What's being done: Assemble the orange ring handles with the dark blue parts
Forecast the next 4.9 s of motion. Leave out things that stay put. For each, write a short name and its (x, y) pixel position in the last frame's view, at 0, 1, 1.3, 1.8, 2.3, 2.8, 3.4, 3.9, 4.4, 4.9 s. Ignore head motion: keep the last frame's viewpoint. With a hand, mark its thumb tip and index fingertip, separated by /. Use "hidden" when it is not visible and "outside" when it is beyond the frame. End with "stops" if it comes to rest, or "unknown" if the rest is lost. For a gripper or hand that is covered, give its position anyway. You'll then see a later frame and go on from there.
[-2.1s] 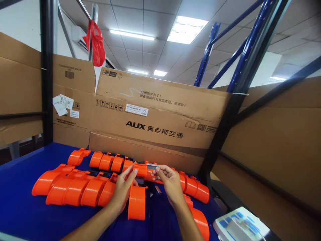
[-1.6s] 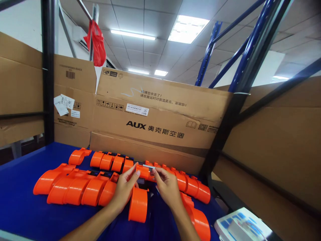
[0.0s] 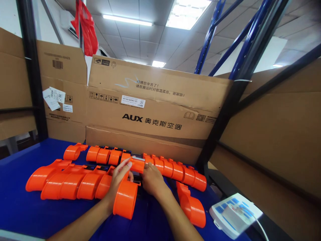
orange ring handle: (127, 187) (135, 189) (135, 190) (135, 191) (137, 193) (137, 193) (137, 190) stops
small dark blue side plate: hidden hidden hidden hidden hidden hidden (148, 166) (147, 167) (141, 171) (144, 166)
left hand: (132, 160)/(133, 159) (137, 165)/(136, 158) (139, 168)/(137, 157) (136, 173)/(135, 159) (141, 172)/(137, 161) (142, 172)/(138, 163) (140, 168)/(137, 162) stops
right hand: (144, 176)/(140, 172) (145, 165)/(142, 160) (143, 167)/(140, 161) (150, 172)/(150, 174) (149, 183)/(148, 184) (151, 170)/(150, 171) (147, 164)/(149, 161) (146, 168)/(149, 174) (142, 172)/(148, 176) (149, 165)/(148, 166)

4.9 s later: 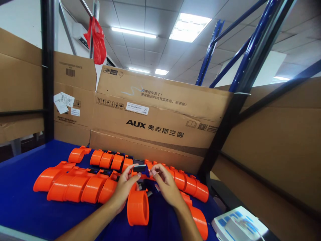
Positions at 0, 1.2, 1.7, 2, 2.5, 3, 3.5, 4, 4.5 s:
orange ring handle: (138, 195) (134, 196) (135, 194) (135, 193) (143, 195) (148, 187) (148, 183) (146, 184) (136, 171)
small dark blue side plate: (146, 172) (133, 168) (135, 168) (135, 168) (140, 171) (138, 171) (137, 171) (134, 176) hidden
dark blue plastic cover: hidden hidden hidden hidden (149, 170) (151, 169) (151, 173) (151, 175) (148, 177)
left hand: (141, 173)/(138, 165) (132, 167)/(141, 169) (133, 167)/(139, 171) (134, 166)/(139, 170) (140, 172)/(142, 169) (139, 172)/(138, 166) (139, 172)/(136, 164) (138, 175)/(133, 162) (139, 173)/(133, 160)
right hand: (151, 171)/(150, 172) (143, 195)/(143, 194) (141, 212)/(139, 210) unknown

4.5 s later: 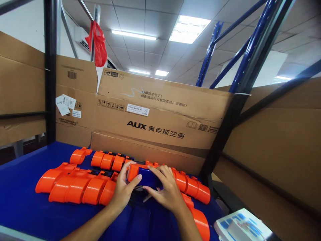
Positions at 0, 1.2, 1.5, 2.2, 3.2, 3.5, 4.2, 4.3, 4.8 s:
orange ring handle: (137, 173) (151, 174) (147, 176) (91, 147) (88, 158) stops
orange ring handle: (79, 156) (79, 156) (79, 156) hidden hidden (76, 157) (118, 156) (133, 172) (148, 189)
dark blue plastic cover: (149, 178) (159, 165) (157, 162) (100, 143) hidden hidden hidden hidden hidden
left hand: (140, 174)/(134, 161) (147, 189)/(142, 163) (143, 193)/(150, 171) (86, 155)/(98, 141) (84, 164)/(96, 146) (77, 160)/(85, 148) (116, 168)/(125, 147) (127, 189)/(139, 164) (150, 173)/(153, 164)
right hand: (146, 186)/(148, 166) (158, 172)/(157, 159) unknown

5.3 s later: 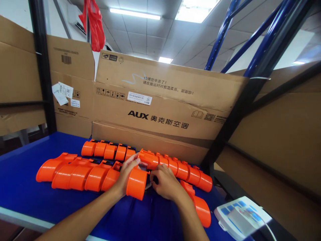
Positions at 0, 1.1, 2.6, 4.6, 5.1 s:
orange ring handle: (139, 177) (138, 177) hidden (133, 173) (133, 174)
small metal blade: hidden hidden (158, 154) (138, 150) (139, 150)
right hand: (154, 181)/(152, 182) (149, 178)/(151, 181) (162, 157)/(160, 159) (149, 175)/(143, 172) unknown

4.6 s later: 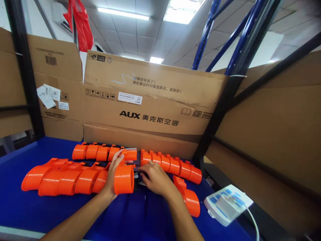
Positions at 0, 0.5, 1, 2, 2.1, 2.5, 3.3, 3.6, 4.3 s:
orange ring handle: (125, 172) (125, 173) (126, 173) (130, 176) (131, 176) (136, 179) (132, 180) stops
small metal blade: (130, 149) (131, 148) (131, 148) (135, 151) (135, 151) (137, 153) (135, 152) stops
black plastic roller: hidden hidden hidden (146, 170) (147, 161) (145, 155) (135, 156) stops
left hand: (123, 153)/(123, 149) (123, 153)/(124, 149) (123, 153)/(125, 150) (128, 156)/(127, 151) (128, 157)/(128, 151) (134, 161)/(133, 153) (132, 163)/(130, 153) stops

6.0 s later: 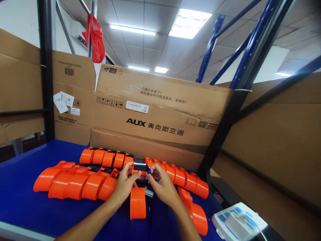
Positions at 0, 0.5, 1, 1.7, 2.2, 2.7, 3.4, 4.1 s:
orange ring handle: (138, 191) (138, 192) (138, 192) (142, 200) (139, 198) (137, 193) (137, 194) (141, 197)
small dark blue side plate: (148, 171) (145, 173) (145, 174) (150, 177) (145, 173) (136, 168) (138, 167) (143, 173)
left hand: (141, 170)/(137, 163) (141, 170)/(137, 164) (141, 171)/(138, 163) (150, 185)/(150, 167) (147, 175)/(148, 167) (138, 167)/(142, 169) (139, 168)/(141, 167) (142, 171)/(146, 165)
right hand: (147, 172)/(150, 174) (145, 175)/(149, 179) (145, 176)/(148, 180) (152, 171)/(149, 164) (146, 171)/(149, 171) (149, 191)/(148, 192) (151, 196)/(151, 197) (154, 167)/(148, 158)

